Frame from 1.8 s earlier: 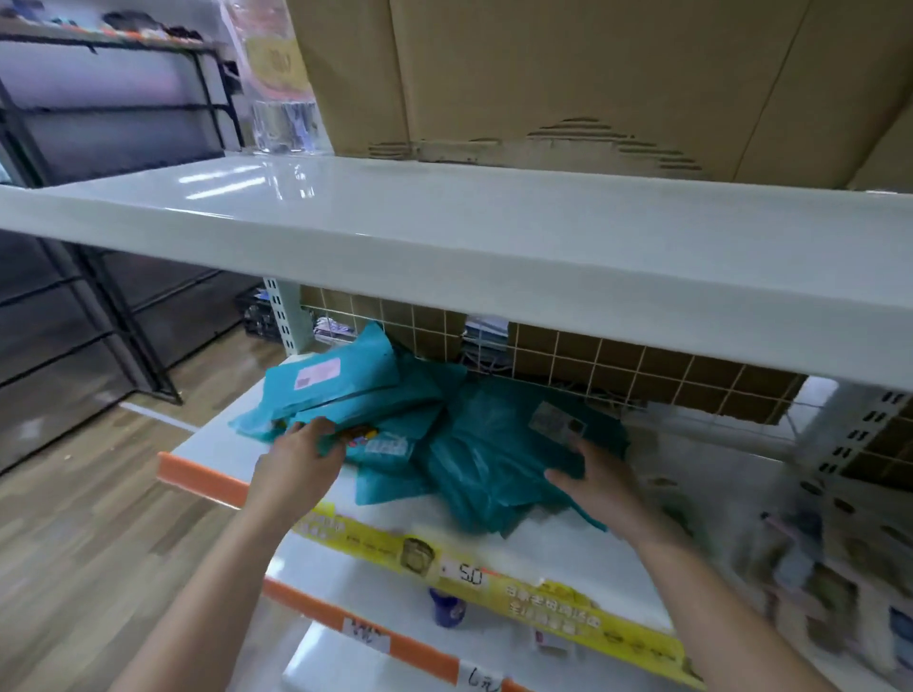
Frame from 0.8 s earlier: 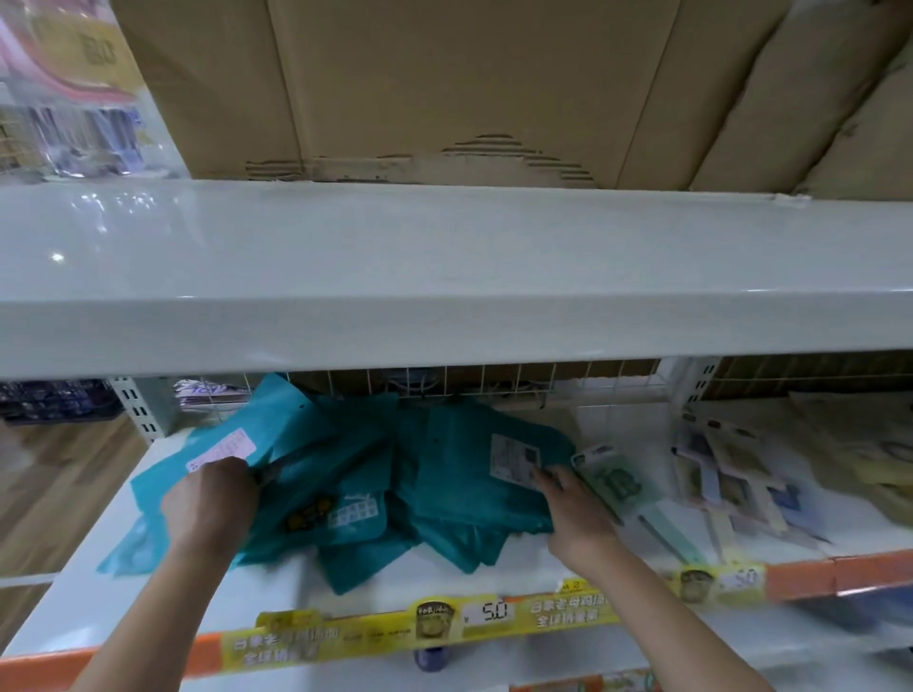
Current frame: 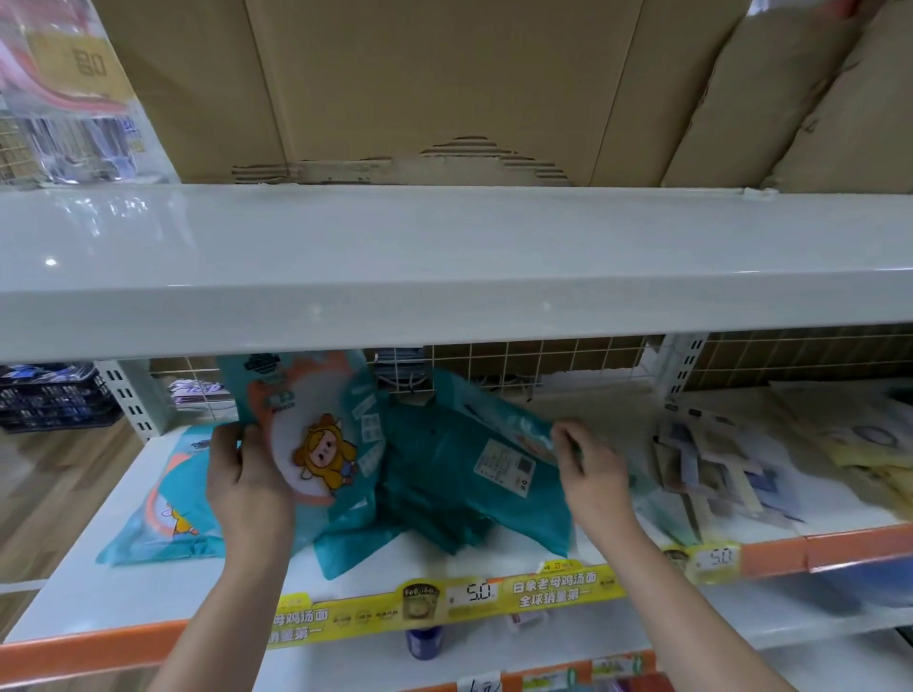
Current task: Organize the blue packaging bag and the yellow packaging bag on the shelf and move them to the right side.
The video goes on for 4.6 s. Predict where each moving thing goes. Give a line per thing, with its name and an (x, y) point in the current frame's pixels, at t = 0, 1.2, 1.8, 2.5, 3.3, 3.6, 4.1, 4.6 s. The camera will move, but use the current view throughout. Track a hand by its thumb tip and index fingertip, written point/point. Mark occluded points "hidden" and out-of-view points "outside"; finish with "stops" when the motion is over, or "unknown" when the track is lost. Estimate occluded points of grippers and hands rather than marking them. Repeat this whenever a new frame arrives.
teal bag with orange mirror: (307, 435) (610, 474) (896, 484) outside outside outside outside outside
teal bag with pale blue mirror: (502, 459) (695, 480) outside outside outside hidden hidden hidden
left hand: (249, 430)/(266, 427) (580, 470)/(554, 438) (842, 478)/(808, 458) (900, 405)/(868, 405) outside outside outside outside
right hand: (556, 436)/(547, 435) (796, 510)/(789, 486) outside outside outside outside outside outside

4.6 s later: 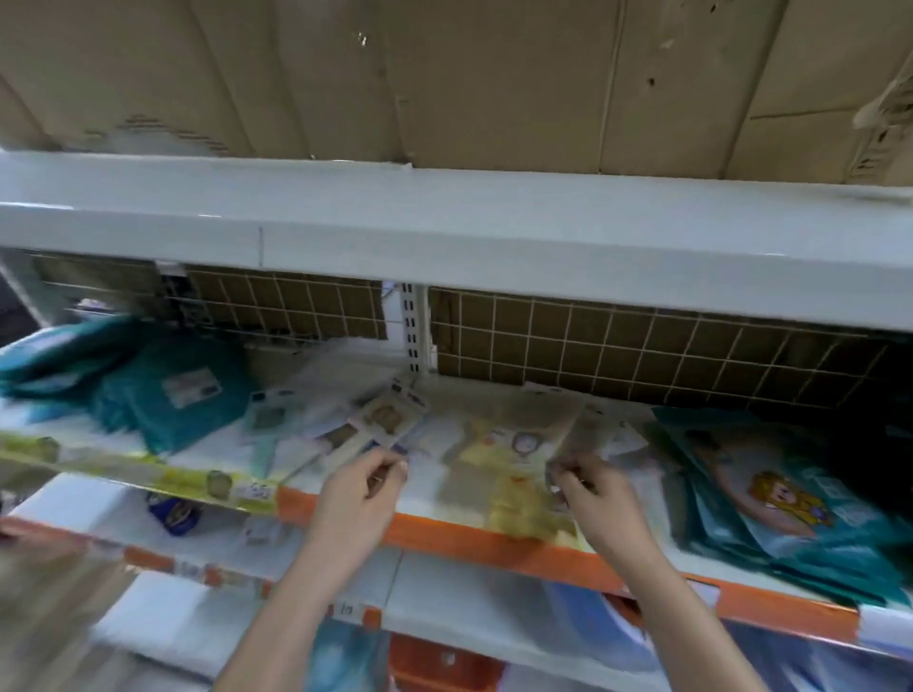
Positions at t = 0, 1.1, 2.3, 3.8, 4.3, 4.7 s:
teal bag with orange mirror: (68, 347) (68, 347) (51, 341) (27, 333) (129, 379) (229, 416)
teal bag with yellow mirror: (183, 390) (183, 390) (225, 392) (189, 374) (286, 430) (396, 486)
left hand: (403, 466)/(414, 470) outside/(7, 418) (62, 366)/(75, 341) (26, 338)/(22, 340) (122, 374)/(133, 377) (218, 405)/(226, 411)
right hand: (557, 472)/(545, 473) (191, 400)/(182, 402) (160, 425)/(195, 382) (145, 364)/(164, 365) (257, 430)/(265, 422) (382, 514)/(380, 495)

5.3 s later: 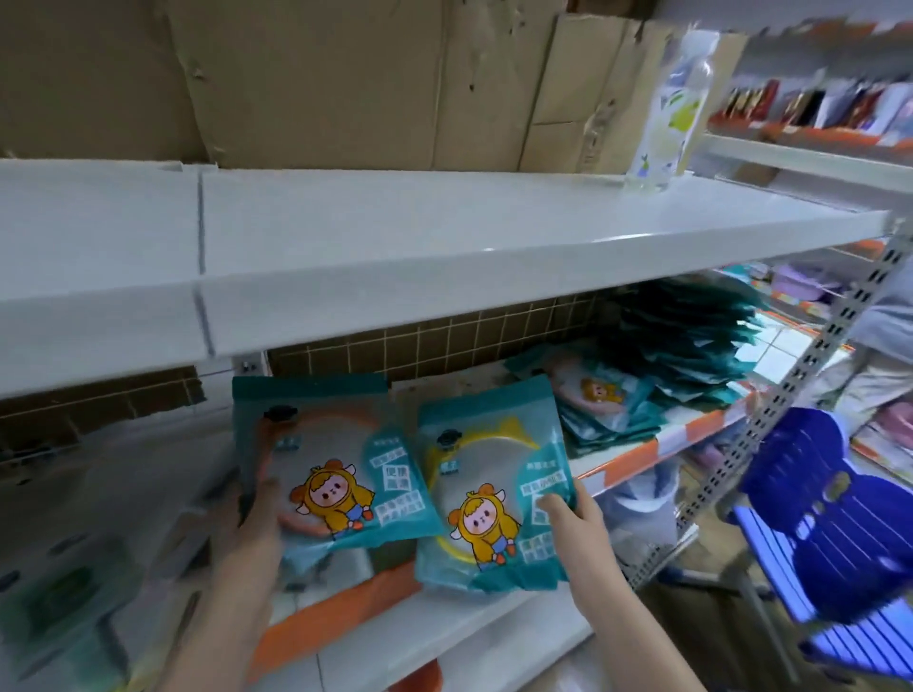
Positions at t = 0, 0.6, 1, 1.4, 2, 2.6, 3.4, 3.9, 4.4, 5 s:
teal bag with orange mirror: (331, 468) (426, 421) (526, 389) (586, 361) (578, 366) (561, 371) stops
teal bag with yellow mirror: (492, 485) (574, 388) (569, 373) hidden hidden hidden hidden hidden hidden hidden
left hand: (281, 463)/(269, 478) (396, 424)/(391, 431) (530, 395)/(512, 405) (580, 356)/(576, 352) (578, 375)/(572, 385) (303, 586)/(324, 580) unknown
right hand: (543, 501)/(538, 483) (609, 398)/(617, 393) (607, 369)/(598, 352) (622, 348)/(608, 351) (600, 375)/(589, 361) (472, 449)/(465, 456) outside outside outside outside

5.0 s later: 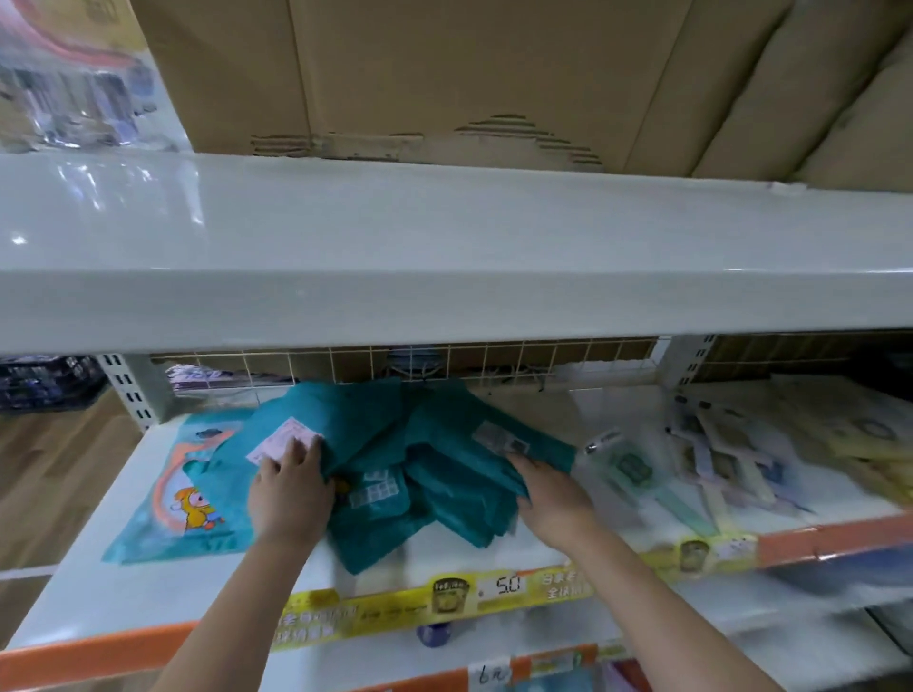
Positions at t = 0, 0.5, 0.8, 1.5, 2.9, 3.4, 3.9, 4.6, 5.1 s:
teal bag with orange mirror: (302, 435) (298, 401) (425, 443) (654, 500) hidden outside outside outside outside
teal bag with pale blue mirror: (485, 439) (542, 416) (579, 447) (835, 514) outside outside hidden hidden hidden
left hand: (332, 471)/(317, 432) (289, 402)/(274, 414) (388, 436)/(379, 439) (641, 493)/(632, 515) unknown
right hand: (518, 487)/(505, 444) (595, 426)/(597, 420) (641, 467)/(639, 454) outside outside outside outside outside outside

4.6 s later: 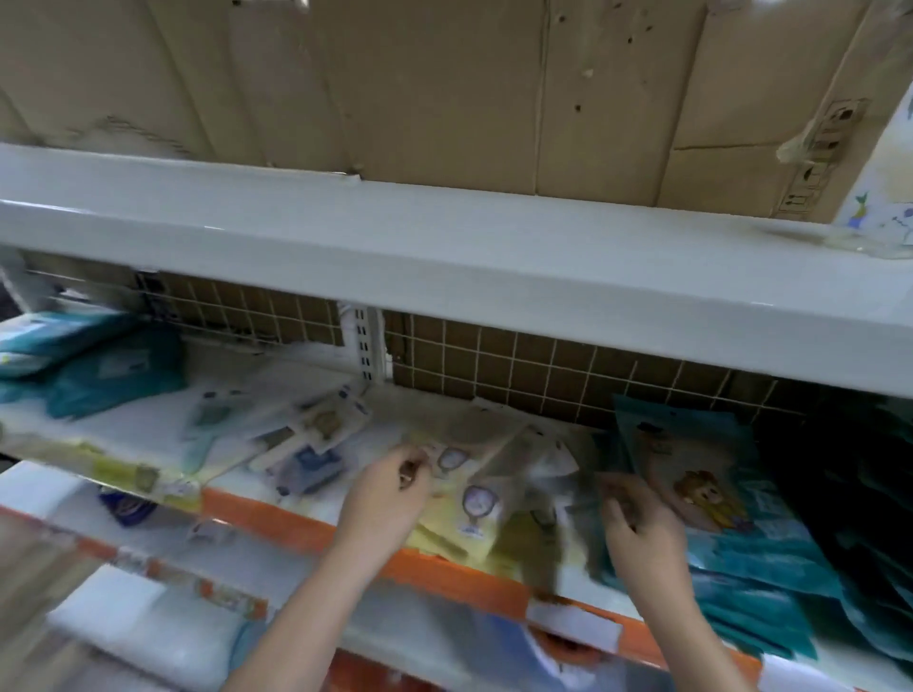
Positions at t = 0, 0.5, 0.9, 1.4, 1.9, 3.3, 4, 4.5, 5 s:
teal bag with pale blue mirror: (60, 334) (60, 334) (60, 334) (60, 334) (60, 334) (27, 335) (44, 341) (121, 403) (276, 429)
teal bag with pale blue mirror: (121, 368) (121, 368) (121, 368) (121, 368) (121, 368) (112, 374) (142, 381) (245, 453) (410, 513)
left hand: (426, 463)/(437, 461) (52, 463)/(61, 467) outside outside outside outside/(11, 324) (38, 335)/(53, 320) (123, 398)/(133, 390) (279, 416)/(289, 408)
right hand: (607, 496)/(591, 481) (283, 463)/(270, 456) (145, 437)/(130, 435) (78, 374)/(67, 374) (42, 375)/(104, 365) (110, 353)/(129, 368) (122, 395)/(141, 379) (230, 474)/(244, 460) (404, 541)/(434, 531)

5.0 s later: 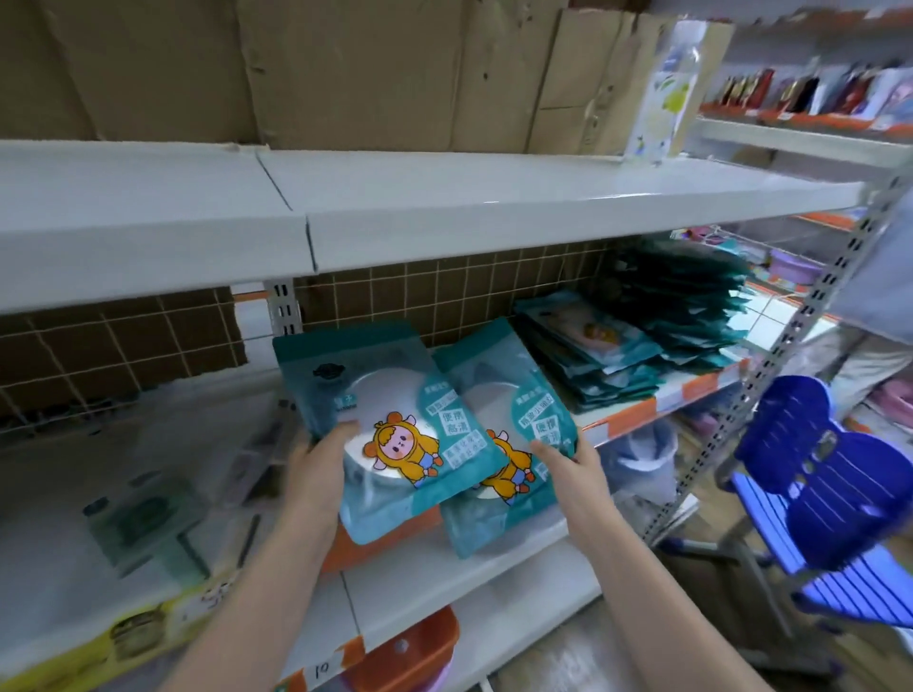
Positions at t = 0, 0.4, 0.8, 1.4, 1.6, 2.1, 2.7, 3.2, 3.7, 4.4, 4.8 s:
teal bag with pale blue mirror: (388, 425) (490, 365) (532, 337) (598, 315) (617, 299) (613, 308) (617, 313) hidden hidden hidden hidden
teal bag with pale blue mirror: (502, 431) (589, 379) (579, 324) (584, 318) hidden hidden hidden hidden hidden hidden hidden
left hand: (360, 422)/(343, 417) (463, 363)/(466, 376) (497, 343)/(499, 344) (554, 318)/(549, 329) (576, 304)/(562, 308) (582, 320)/(570, 325) (402, 403)/(416, 407) outside outside outside outside
right hand: (534, 439)/(544, 421) (618, 387)/(629, 384) (619, 320)/(634, 320) (624, 330)/(609, 324) (642, 321)/(628, 330) (632, 333)/(628, 325) (508, 362)/(497, 360) (271, 516)/(262, 516) outside outside outside

